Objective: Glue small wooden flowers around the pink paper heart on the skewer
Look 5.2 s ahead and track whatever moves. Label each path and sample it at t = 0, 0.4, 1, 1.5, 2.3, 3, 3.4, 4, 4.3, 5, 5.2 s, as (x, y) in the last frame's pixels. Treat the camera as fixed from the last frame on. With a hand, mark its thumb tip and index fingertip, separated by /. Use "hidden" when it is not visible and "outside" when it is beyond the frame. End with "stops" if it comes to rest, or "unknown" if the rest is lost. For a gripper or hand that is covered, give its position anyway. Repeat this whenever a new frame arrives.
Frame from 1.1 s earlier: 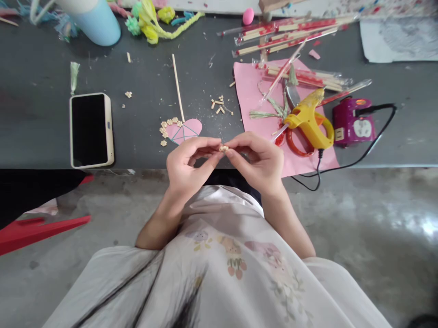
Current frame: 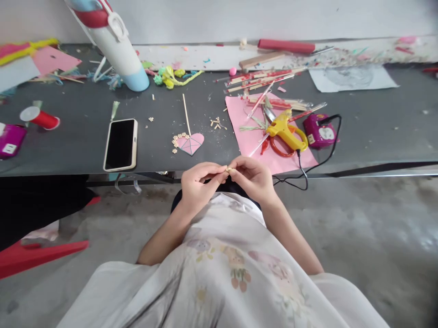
small wooden flower: (228, 169) (224, 162) (210, 152) (212, 154) (214, 149) (212, 149) (213, 146) stops
left hand: (229, 175)/(227, 172) (224, 166)/(221, 162) (213, 154)/(210, 155) (214, 156)/(213, 156) (212, 153)/(213, 147) (214, 150)/(213, 147) (215, 146)/(213, 149) (214, 145)/(214, 152) (215, 150)/(214, 145) stops
right hand: (229, 171)/(229, 172) (225, 164)/(224, 163) (211, 151)/(212, 155) (212, 153)/(214, 157) (217, 151)/(216, 148) (215, 152)/(213, 150) (216, 151)/(213, 144) (214, 152)/(214, 149) (217, 151)/(215, 147) (218, 147)/(217, 146) (217, 146)/(216, 147)

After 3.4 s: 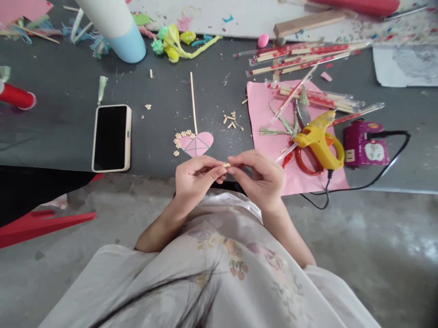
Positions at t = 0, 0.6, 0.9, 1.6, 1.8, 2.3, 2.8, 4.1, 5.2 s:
small wooden flower: (227, 165) (227, 167) (228, 165) (229, 164) (228, 162) (228, 163) (228, 165) (232, 163) (223, 155)
left hand: (229, 168)/(225, 169) (228, 165)/(226, 172) (228, 169)/(227, 162) (229, 169)/(227, 163) (230, 167)/(225, 161) (230, 167)/(224, 161) (227, 168)/(227, 164) (233, 161)/(229, 160) (225, 153)/(221, 153)
right hand: (229, 168)/(227, 162) (226, 171)/(226, 167) (230, 169)/(229, 165) (231, 164)/(230, 162) (231, 162)/(229, 162) (233, 164)/(226, 162) (234, 166)/(230, 167) (232, 164)/(230, 165) (253, 153)/(248, 151)

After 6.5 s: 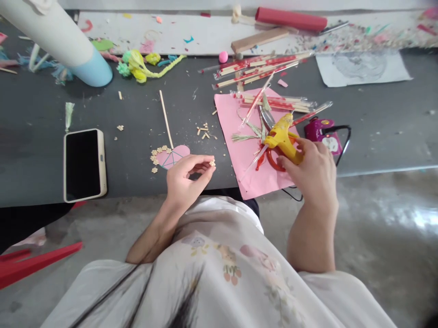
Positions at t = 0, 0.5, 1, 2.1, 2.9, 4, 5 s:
small wooden flower: (213, 163) (216, 165) (215, 165) (203, 162) (203, 162) (202, 162) (193, 154)
yellow hot glue gun: (282, 137) (282, 137) (280, 135) (268, 166) (252, 176) (249, 175) (289, 146)
left hand: (212, 168)/(214, 159) (219, 170)/(217, 160) (218, 170)/(216, 161) (207, 167)/(201, 157) (207, 168)/(203, 158) (204, 167)/(201, 157) (196, 159)/(193, 151)
right hand: (281, 158)/(293, 140) (281, 155)/(293, 136) (280, 150)/(287, 138) (262, 181)/(252, 182) (250, 192)/(241, 196) (249, 194)/(243, 198) (281, 164)/(283, 157)

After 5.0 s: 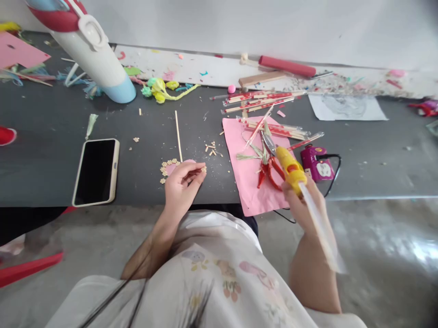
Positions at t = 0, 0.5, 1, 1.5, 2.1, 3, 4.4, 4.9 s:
small wooden flower: (203, 169) (199, 167) (197, 168) (193, 164) (208, 170) (214, 186) stops
yellow hot glue gun: (291, 169) (271, 155) (262, 152) stops
tiny cut wooden piece: hidden hidden hidden (223, 112) (210, 151) (218, 170) (217, 181) (220, 181)
left hand: (206, 174)/(204, 166) (200, 171)/(200, 164) (199, 171)/(199, 165) (195, 168)/(195, 161) (207, 174)/(212, 165) (215, 190)/(218, 181) (215, 188)/(212, 176) (216, 189)/(214, 178)
right hand: (281, 184)/(283, 177) (271, 170)/(279, 159) (238, 116)/(233, 119) (227, 115)/(225, 116) (214, 153)/(212, 154) (223, 172)/(222, 176) (225, 188)/(236, 190) (224, 183)/(240, 185)

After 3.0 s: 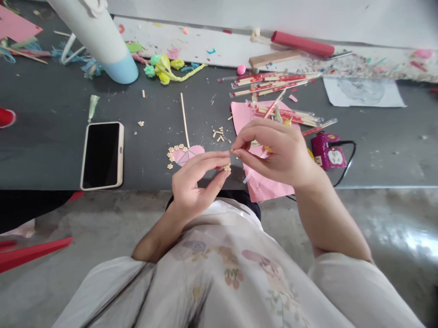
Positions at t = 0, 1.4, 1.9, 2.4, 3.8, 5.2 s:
tiny cut wooden piece: (232, 151) (230, 163) (234, 162) hidden hidden hidden
right hand: (238, 153)/(237, 157) (238, 170)/(252, 171) (239, 165)/(256, 166) (237, 166)/(260, 168) (235, 168)/(257, 167) (231, 173)/(253, 172)

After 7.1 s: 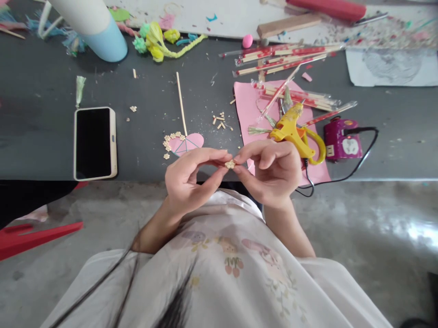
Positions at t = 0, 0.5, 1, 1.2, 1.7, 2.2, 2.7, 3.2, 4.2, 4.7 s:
small wooden flower: (230, 164) (228, 162) (231, 160) (233, 160) (235, 158) (232, 158) (233, 159) (241, 160) (267, 156) (259, 158)
left hand: (231, 172)/(228, 154) (230, 170)/(224, 152) (232, 165)/(229, 150) (232, 165)/(228, 150) (226, 164)/(227, 148) (228, 164)/(232, 149) (226, 161)/(228, 158) (202, 136)/(206, 138) (227, 167)/(234, 161) (232, 170)/(223, 172)
right hand: (234, 170)/(259, 170) (230, 172)/(253, 166) (233, 168)/(253, 165) (234, 166)/(254, 164) (236, 164)/(256, 164) (235, 166)/(253, 166) (234, 167)/(250, 167) (242, 166)/(262, 166) (264, 161)/(286, 162) (257, 164)/(279, 164)

